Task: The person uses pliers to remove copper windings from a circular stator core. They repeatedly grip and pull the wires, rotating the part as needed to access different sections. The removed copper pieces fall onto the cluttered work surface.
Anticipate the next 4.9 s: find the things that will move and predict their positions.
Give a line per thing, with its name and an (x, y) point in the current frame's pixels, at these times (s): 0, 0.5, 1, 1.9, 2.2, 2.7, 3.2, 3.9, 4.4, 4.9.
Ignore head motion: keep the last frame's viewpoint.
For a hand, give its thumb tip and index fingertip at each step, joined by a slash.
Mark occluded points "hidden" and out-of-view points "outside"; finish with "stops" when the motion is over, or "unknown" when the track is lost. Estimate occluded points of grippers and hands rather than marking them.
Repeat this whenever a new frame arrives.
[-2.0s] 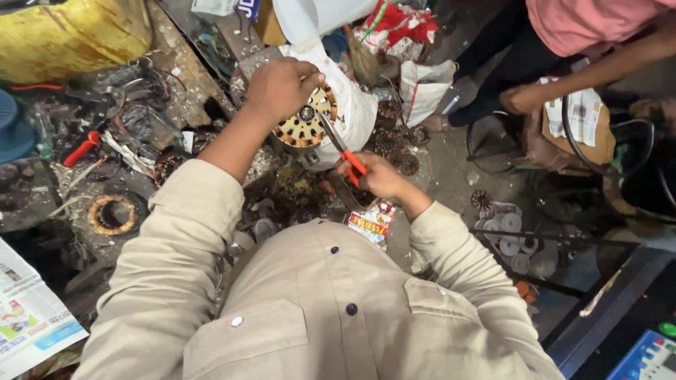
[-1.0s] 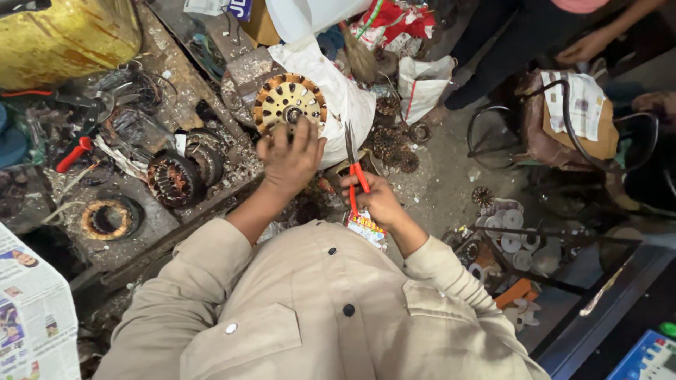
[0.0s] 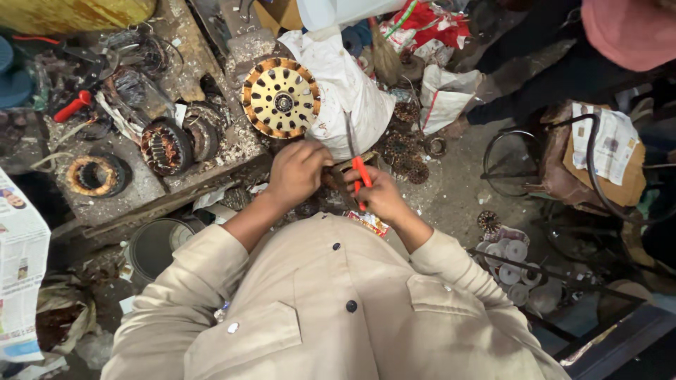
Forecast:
red-handled long-nose pliers: (357, 160) (463, 176) (390, 194) (347, 179) (345, 179) (343, 174) (327, 167) (335, 164) (375, 209) (354, 194)
round slotted stator core with copper windings: (281, 99) (281, 99) (281, 99) (310, 100) (312, 102) (314, 103) (308, 108) (309, 101) (314, 100) (318, 102)
left hand: (324, 162)/(330, 160) (387, 168)/(383, 160) (340, 80)/(333, 59) (334, 80)/(324, 66) (336, 82)/(325, 67) (335, 83)/(323, 69) (330, 87)/(321, 72) (334, 81)/(322, 67) (333, 72)/(320, 60) (337, 72)/(328, 59)
right hand: (359, 195)/(350, 179) (440, 201)/(443, 187) (400, 231)/(385, 203) (356, 220)/(337, 190) (353, 218)/(335, 189) (349, 204)/(335, 180) (336, 192)/(326, 182) (337, 197)/(327, 180) (374, 223)/(374, 212) (364, 229)/(350, 205)

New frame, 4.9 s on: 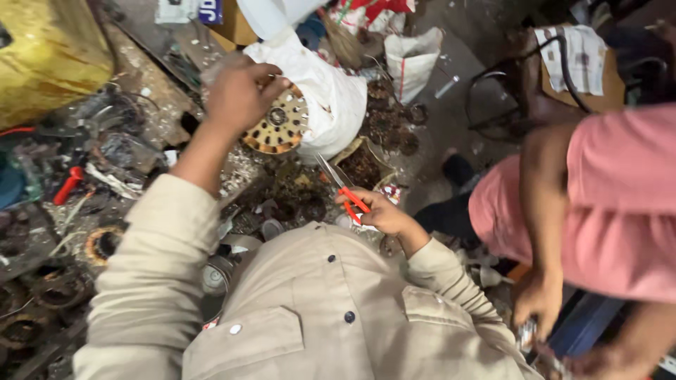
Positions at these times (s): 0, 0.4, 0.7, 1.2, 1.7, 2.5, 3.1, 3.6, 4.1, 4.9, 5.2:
red-handled long-nose pliers: (343, 190) (330, 179) (333, 179) (329, 170) (323, 167) (324, 169) (312, 174) (392, 230) (328, 176) (315, 164) (313, 162)
left hand: (284, 80)/(272, 70) (282, 82)/(275, 75) (285, 83)/(279, 76) (294, 87)/(287, 80) (297, 91)/(290, 84) (283, 91)/(275, 84) (276, 90)/(268, 83) (268, 79)/(258, 71) (283, 78)/(273, 76) (286, 85)/(274, 83) (286, 87)/(274, 84)
right hand: (363, 221)/(343, 202) (349, 215)/(324, 194) (354, 213)/(329, 193) (343, 198)/(328, 188) (335, 184)/(329, 183) (337, 195)/(328, 189) (330, 186)/(325, 179) (383, 230)/(382, 224) (345, 211)/(323, 189) (328, 185)/(320, 182) (326, 182)/(321, 180)

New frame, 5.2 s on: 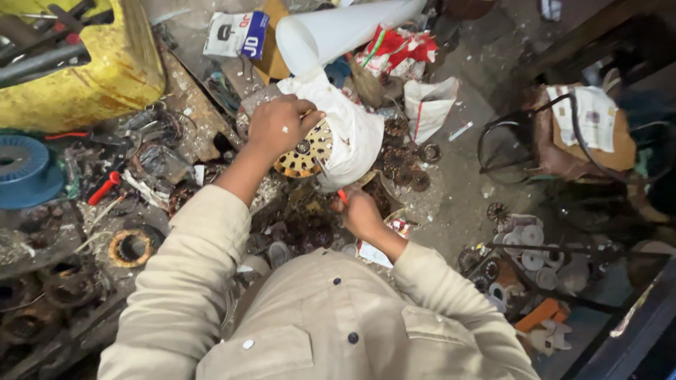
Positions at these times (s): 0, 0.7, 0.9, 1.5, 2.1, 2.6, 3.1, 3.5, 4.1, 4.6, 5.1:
red-handled long-nose pliers: (336, 187) (339, 187) (342, 190) (346, 183) (340, 196) (339, 194) (401, 263) (349, 207) (347, 203) (345, 194) (343, 194)
left hand: (323, 116)/(312, 113) (323, 114)/(311, 112) (319, 110)/(311, 108) (321, 111)/(312, 109) (321, 111)/(312, 109) (322, 113)/(313, 112) (312, 105)/(300, 97) (320, 108)/(312, 106) (316, 110)/(309, 110) (320, 111)/(312, 110) (319, 116)/(311, 114)
right hand: (346, 207)/(342, 205) (350, 223)/(342, 211) (357, 218)/(351, 207) (348, 207)/(344, 195) (372, 223)/(346, 215) (353, 215)/(349, 203) (393, 264)/(388, 261) (366, 240)/(347, 219) (356, 235)/(342, 218) (355, 218)/(344, 210) (346, 211)/(343, 204)

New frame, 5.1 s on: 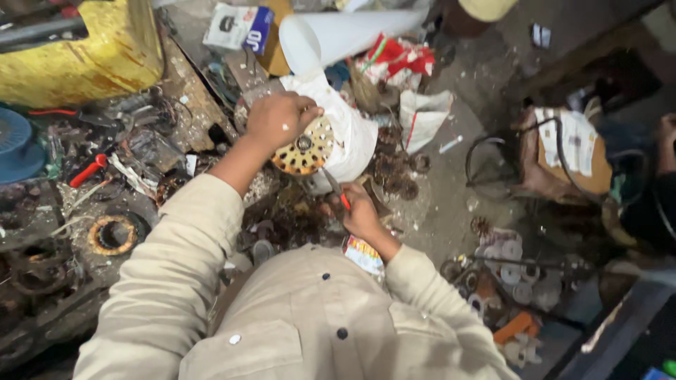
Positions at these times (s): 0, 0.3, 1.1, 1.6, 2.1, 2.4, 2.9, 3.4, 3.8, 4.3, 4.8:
red-handled long-nose pliers: (339, 192) (335, 188) (356, 219) (360, 202) (338, 195) (337, 197) (334, 192) (333, 194) (324, 199) (328, 195) (325, 201)
left hand: (322, 112)/(314, 108) (323, 113)/(313, 109) (323, 113)/(313, 110) (302, 98)/(297, 98) (304, 97)/(298, 95) (306, 100)/(299, 97) (309, 103)/(301, 101) (312, 106)/(305, 104) (312, 107)/(305, 105) (317, 109)/(310, 107) (317, 110)/(309, 108)
right hand: (342, 209)/(339, 202) (342, 205)/(336, 196) (361, 240)/(351, 234) (372, 241)/(351, 223) (368, 227)/(333, 204) (370, 229)/(330, 207) (362, 224)/(330, 208) (343, 226)/(333, 216) (327, 228)/(326, 218) (341, 222)/(334, 206) (330, 229)/(324, 208)

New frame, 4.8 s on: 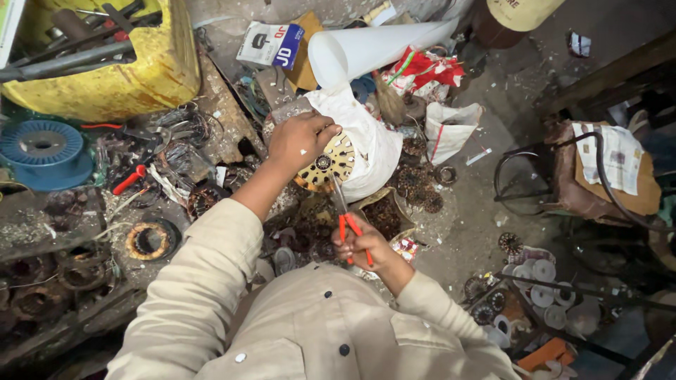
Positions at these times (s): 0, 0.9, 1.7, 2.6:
red-handled long-nose pliers: (344, 215) (384, 232) (357, 200) (368, 221)
right hand: (349, 243)/(344, 222) (386, 265)/(376, 247) (369, 229)/(363, 228) (381, 259)/(367, 231)

